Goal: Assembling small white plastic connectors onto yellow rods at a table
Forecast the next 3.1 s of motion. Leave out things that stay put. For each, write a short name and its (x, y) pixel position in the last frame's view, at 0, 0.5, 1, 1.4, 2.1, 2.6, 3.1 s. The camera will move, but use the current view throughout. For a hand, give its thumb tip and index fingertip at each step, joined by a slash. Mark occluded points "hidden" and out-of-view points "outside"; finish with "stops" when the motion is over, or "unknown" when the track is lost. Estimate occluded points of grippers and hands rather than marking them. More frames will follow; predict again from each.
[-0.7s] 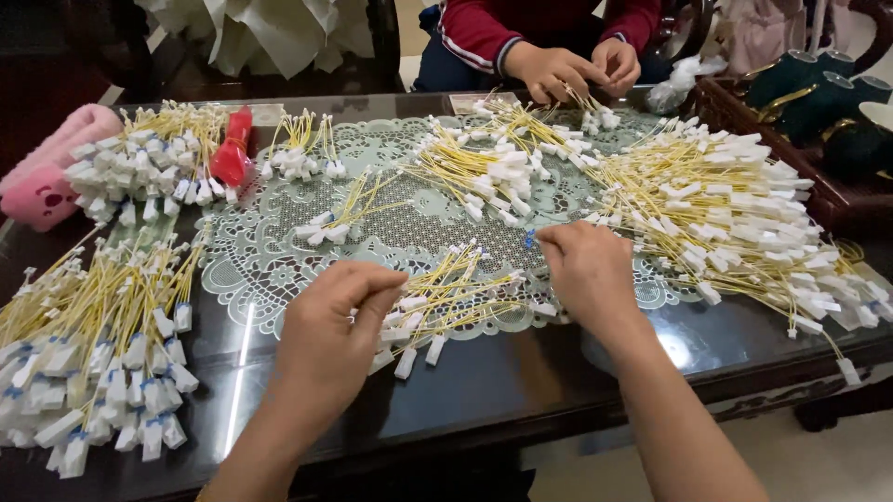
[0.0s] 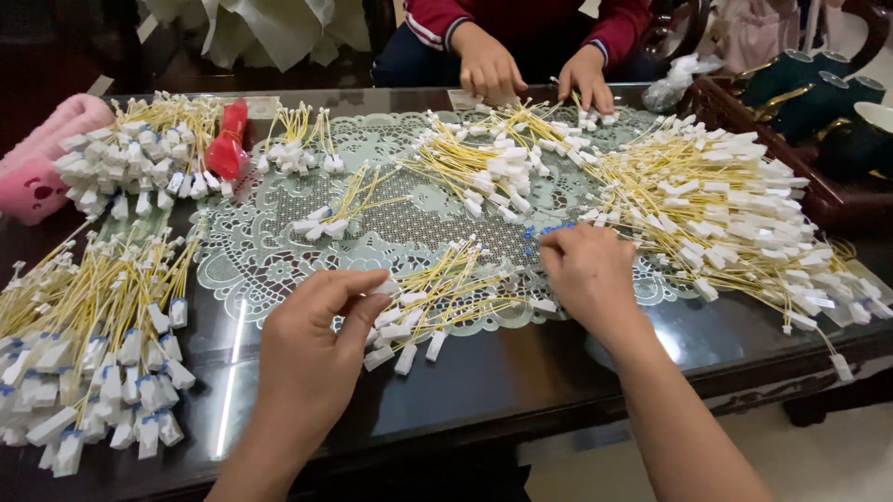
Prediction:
yellow wire with white connector: (389, 286) (393, 299) (419, 332) (421, 390) (437, 416) (427, 411) (424, 415)
small blue plastic clip: hidden (526, 232) (499, 315) (480, 348) (445, 406) (434, 402) (431, 409)
left hand: (382, 296)/(387, 278) (385, 313)/(384, 296) (407, 346)/(410, 331) (401, 399)/(406, 376) (425, 435)/(429, 412) (413, 432)/(419, 415) (408, 425)/(410, 413)
right hand: (551, 247)/(539, 250) (530, 247)/(530, 256) (505, 321)/(499, 316) (471, 386)/(460, 372) (456, 422)/(451, 404) (450, 420)/(438, 395) (443, 426)/(432, 404)

